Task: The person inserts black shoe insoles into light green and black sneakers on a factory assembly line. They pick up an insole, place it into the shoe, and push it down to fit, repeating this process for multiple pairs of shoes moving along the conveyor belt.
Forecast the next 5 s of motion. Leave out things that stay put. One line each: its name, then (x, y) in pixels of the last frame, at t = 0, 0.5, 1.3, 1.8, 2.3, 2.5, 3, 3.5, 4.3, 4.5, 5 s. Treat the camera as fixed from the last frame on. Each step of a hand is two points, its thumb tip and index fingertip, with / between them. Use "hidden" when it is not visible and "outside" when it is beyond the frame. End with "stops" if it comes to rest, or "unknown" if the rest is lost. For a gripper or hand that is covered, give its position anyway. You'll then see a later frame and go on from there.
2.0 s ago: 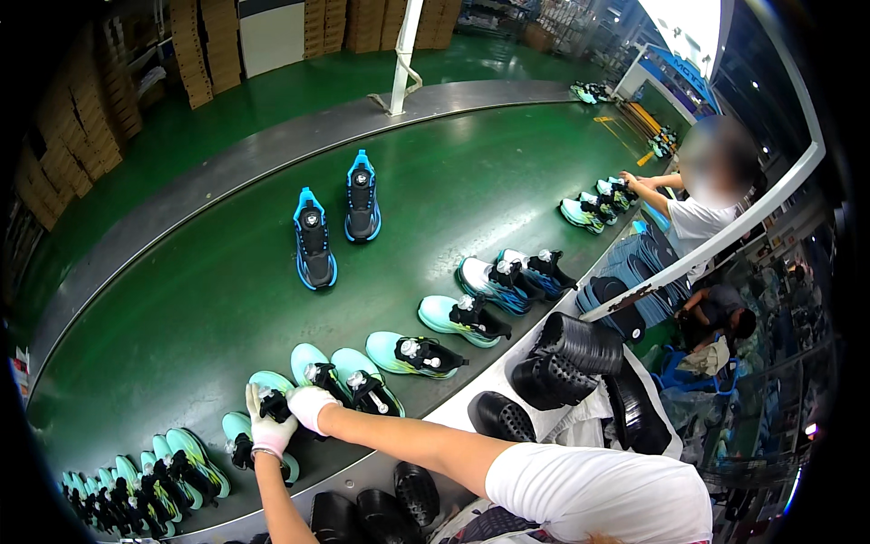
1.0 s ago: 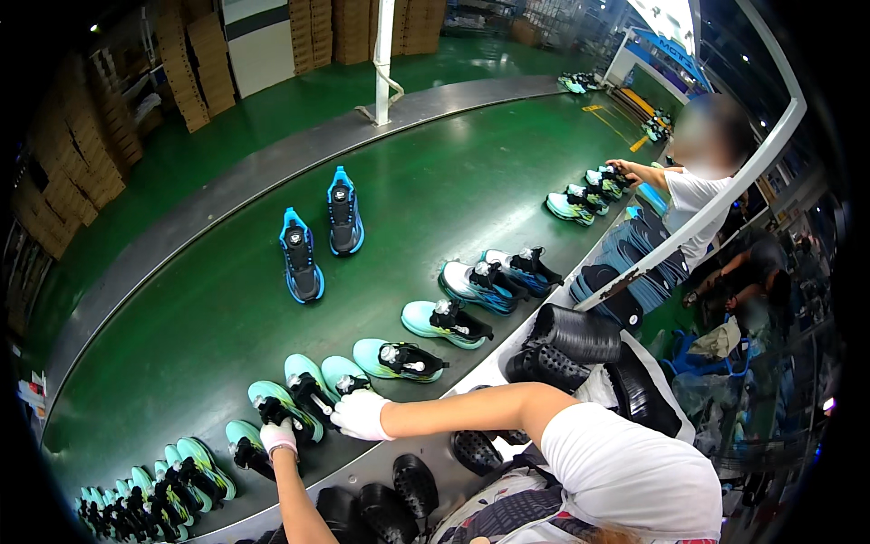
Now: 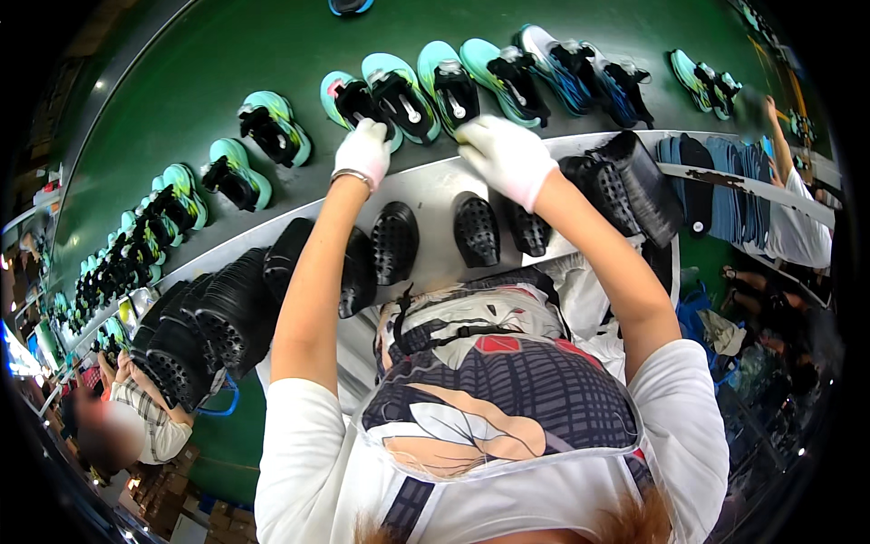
light green and black sneaker: (357, 109) (363, 123) (363, 123) (357, 122) (353, 115) (351, 116) (354, 120) (351, 120) (316, 128) stops
black perforated shoe insert: (476, 228) (479, 227) (427, 216) (388, 146) hidden hidden hidden hidden hidden hidden hidden
black perforated shoe insert: (527, 226) (527, 226) (527, 226) (527, 226) (527, 226) (527, 226) (527, 226) (543, 216) (562, 205) (562, 205) (519, 209)
left hand: (388, 143)/(377, 138) (400, 170)/(385, 152) (376, 161)/(397, 168) (363, 136)/(361, 148) (372, 144)/(369, 149) (398, 169)/(389, 166) (415, 151)/(406, 148) (411, 154)/(398, 148) (460, 201)/(449, 180) (471, 212)/(464, 191) (509, 194)/(546, 191)
right hand: (462, 157)/(464, 149) (490, 244)/(491, 234) (446, 234)/(449, 201) (414, 148)/(438, 135) (388, 127)/(393, 125) (389, 129)/(390, 125) (383, 133)/(385, 130) (368, 135)/(376, 129) (571, 258)/(579, 238) (570, 255)/(577, 239) (564, 260)/(564, 226)

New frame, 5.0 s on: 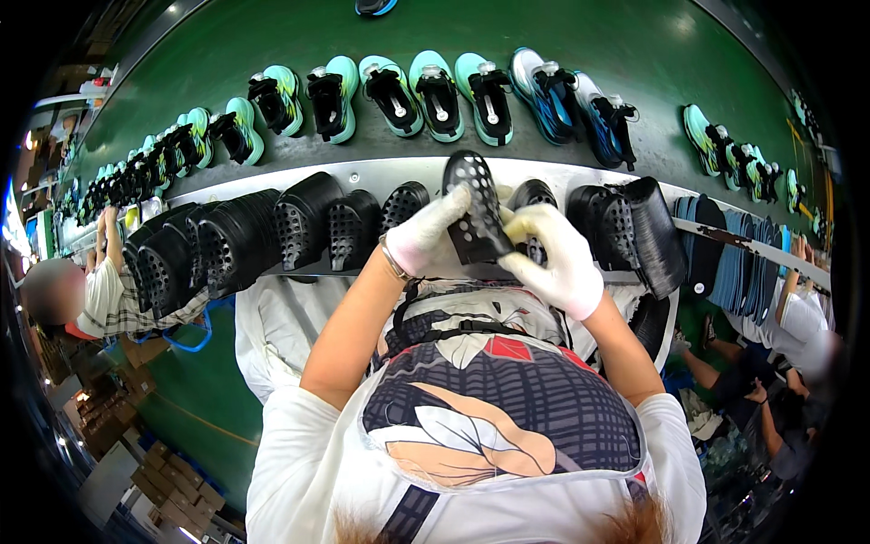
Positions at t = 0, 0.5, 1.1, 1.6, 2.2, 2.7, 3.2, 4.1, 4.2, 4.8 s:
light green and black sneaker: (391, 95) (391, 95) (391, 95) (383, 88) (391, 92) (387, 90) (379, 88) (371, 99) (370, 101) (337, 82)
light green and black sneaker: (436, 95) (436, 95) (436, 95) (436, 95) (436, 95) (436, 95) (436, 95) (436, 95) (436, 95) (453, 71)
light green and black sneaker: (485, 98) (485, 98) (485, 98) (485, 98) (485, 98) (485, 98) (485, 98) (485, 98) (485, 98) (502, 69)
black perforated shoe insert: (474, 204) (407, 150) (394, 128) (399, 101) hidden hidden hidden hidden hidden hidden
left hand: (463, 187)/(512, 198) (409, 148)/(418, 138) (397, 118)/(418, 118) (413, 141)/(406, 117) (423, 134)/(411, 130) (415, 135)/(406, 132) (398, 121)/(383, 117) (365, 108)/(354, 119) (363, 109)/(351, 118) (372, 93)/(354, 77)
right hand: (508, 262)/(514, 230) (431, 191)/(442, 162) (412, 154)/(435, 149) (405, 106)/(441, 111) (401, 114)/(409, 113) (393, 109)/(397, 108) (383, 94)/(399, 91) (362, 102)/(377, 91) (358, 103)/(374, 91) (494, 103)/(487, 94)

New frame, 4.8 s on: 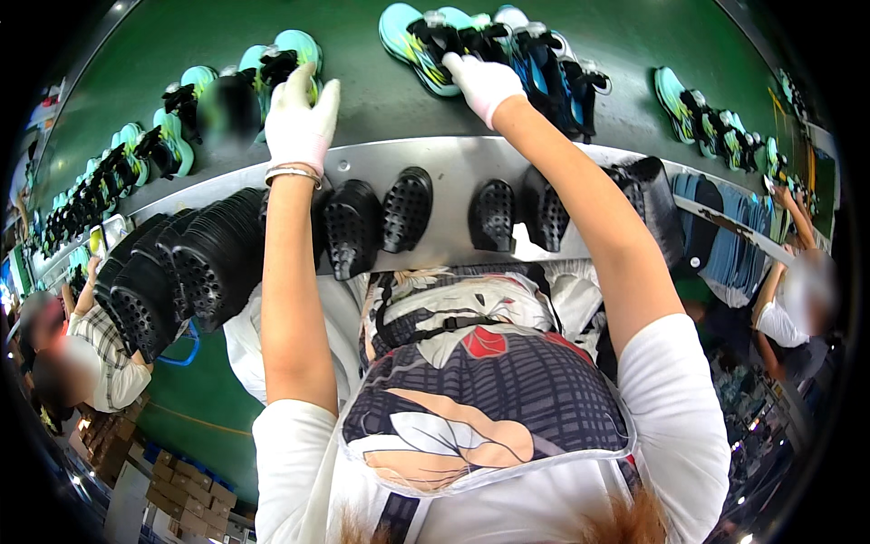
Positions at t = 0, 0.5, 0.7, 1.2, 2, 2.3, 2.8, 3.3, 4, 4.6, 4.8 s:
light green and black sneaker: (421, 49) (429, 61) (429, 61) (429, 61) (400, 48) (395, 49) (397, 50) (393, 55) (365, 61) (357, 61) (357, 61)
light green and black sneaker: (470, 39) (446, 49) stops
black perforated shoe insert: (492, 215) (491, 213) (486, 211) (465, 195) (441, 76) hidden hidden hidden hidden hidden hidden
black perforated shoe insert: (544, 209) (544, 209) (544, 209) (544, 209) (544, 209) (544, 209) (544, 209) (544, 209) (569, 191) (556, 199) (569, 204)
left hand: (334, 84)/(311, 67) (419, 153)/(405, 130) (434, 167)/(423, 147) (463, 135)/(490, 145) (433, 102)/(427, 84) (434, 119)/(428, 89) (452, 110)/(436, 95) (434, 102)/(431, 93) (377, 106)/(378, 76) (467, 145)/(469, 119) (475, 145)/(478, 122)
right hand: (466, 80)/(458, 69) (496, 252)/(495, 230) (492, 243)/(491, 226) (491, 244)/(497, 201) (462, 81)/(486, 80) (423, 70)/(443, 67) (414, 65)/(426, 65) (417, 58)/(415, 56) (545, 239)/(561, 214) (549, 254)/(558, 236) (562, 258)/(572, 239)

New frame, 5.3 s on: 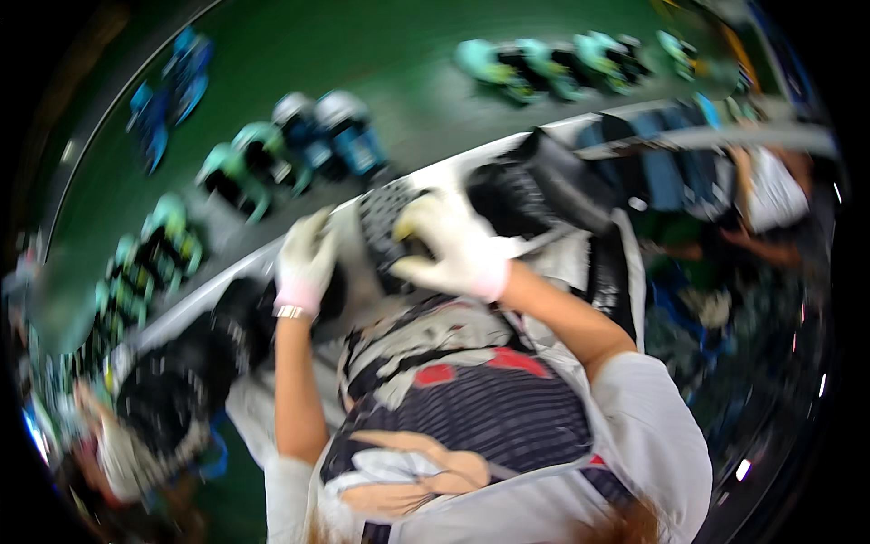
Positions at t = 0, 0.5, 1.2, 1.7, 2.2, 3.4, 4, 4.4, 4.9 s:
light green and black sneaker: (234, 182) (234, 182) (234, 182) (234, 182) (234, 182) (234, 182) (234, 182) (234, 182) (189, 223)
light green and black sneaker: (272, 158) (272, 158) (272, 158) (251, 163) (254, 161) (242, 165) (241, 171) (239, 172) (223, 185)
black perforated shoe insert: (390, 231) (301, 245) (282, 212) (272, 173) hidden hidden hidden hidden hidden
left hand: (332, 233)/(328, 213) (287, 231)/(328, 218) (268, 207)/(282, 199) (287, 202)/(276, 188) (291, 193)/(284, 188) (266, 199)/(264, 196) (257, 182)/(247, 195) (248, 184)/(248, 197) (217, 194)/(208, 203)
right hand: (404, 265)/(408, 235) (342, 272)/(326, 246) (301, 241)/(321, 219) (275, 171)/(306, 164) (264, 173)/(288, 161) (250, 180)/(257, 168) (250, 185)/(258, 157) (250, 178)/(259, 166) (251, 218)/(260, 203)

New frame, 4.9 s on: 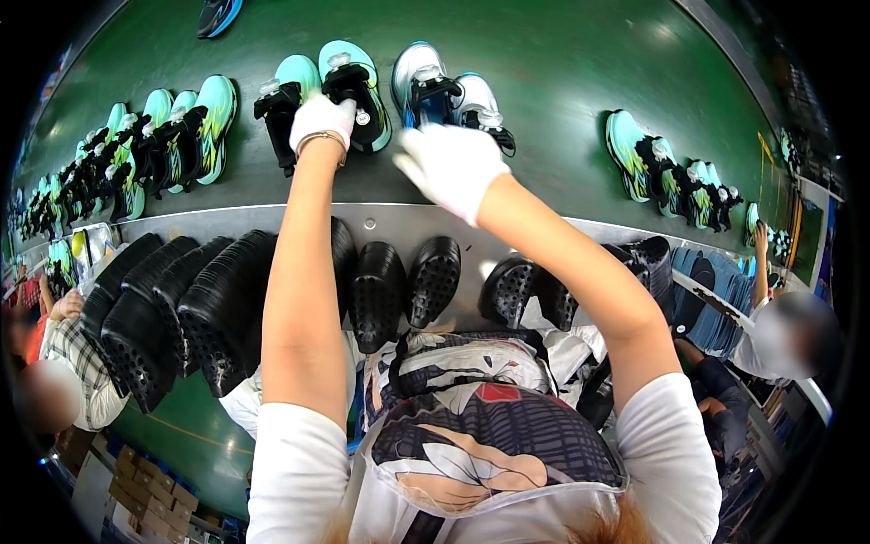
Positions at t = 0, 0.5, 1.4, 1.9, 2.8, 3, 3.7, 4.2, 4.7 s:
white, blue and black sneaker: (426, 88) (451, 124) (493, 157) (493, 157) (442, 118) (436, 116) (436, 114) (426, 116) (422, 111)
white, blue and black sneaker: (481, 117) (505, 130) (505, 123) stops
black perforated shoe insert: (508, 291) (508, 291) (522, 289) (533, 301) (495, 184) (486, 165) hidden hidden hidden
left hand: (346, 100)/(324, 102) (460, 75)/(454, 69) (466, 171)/(451, 144) (482, 223)/(472, 204) (448, 151)/(442, 150) (447, 143)/(421, 137) (466, 183)/(462, 183) (486, 174)/(474, 172) (456, 169)/(445, 159)
right hand: (401, 165)/(414, 153) (517, 190)/(518, 177) (516, 309)/(517, 299) (529, 337)/(537, 313) (507, 210)/(529, 202) (505, 171)/(521, 167) (466, 138)/(465, 135) (461, 139)/(458, 134) (465, 164)/(463, 155)

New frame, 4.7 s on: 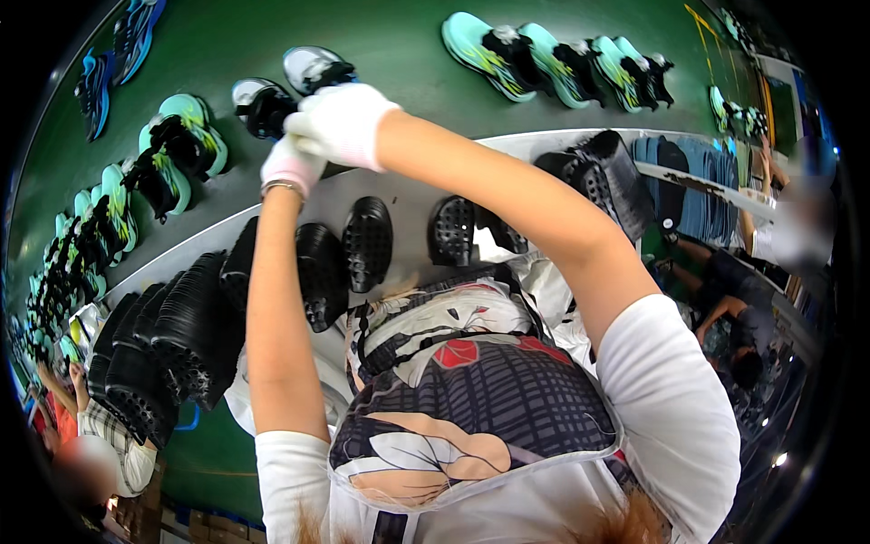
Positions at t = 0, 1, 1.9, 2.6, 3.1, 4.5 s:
white, blue and black sneaker: (268, 110) (253, 132) stops
white, blue and black sneaker: (321, 73) (321, 73) (321, 73) (302, 88) (299, 89) (310, 110)
black perforated shoe insert: (497, 216) (502, 222) (410, 158) hidden hidden hidden
black perforated shoe insert: (451, 231) (451, 231) (451, 231) (451, 231) (451, 231) (471, 218)
left hand: (330, 142)/(321, 137) (479, 210)/(476, 194) (392, 137)/(410, 146) (365, 138)/(354, 127) (356, 133)/(351, 138) (447, 196)/(435, 181)
right hand: (306, 142)/(306, 133) (530, 284)/(531, 260) (427, 182)/(442, 168) (328, 113)/(344, 106) (323, 104)/(321, 102) (491, 248)/(496, 228)

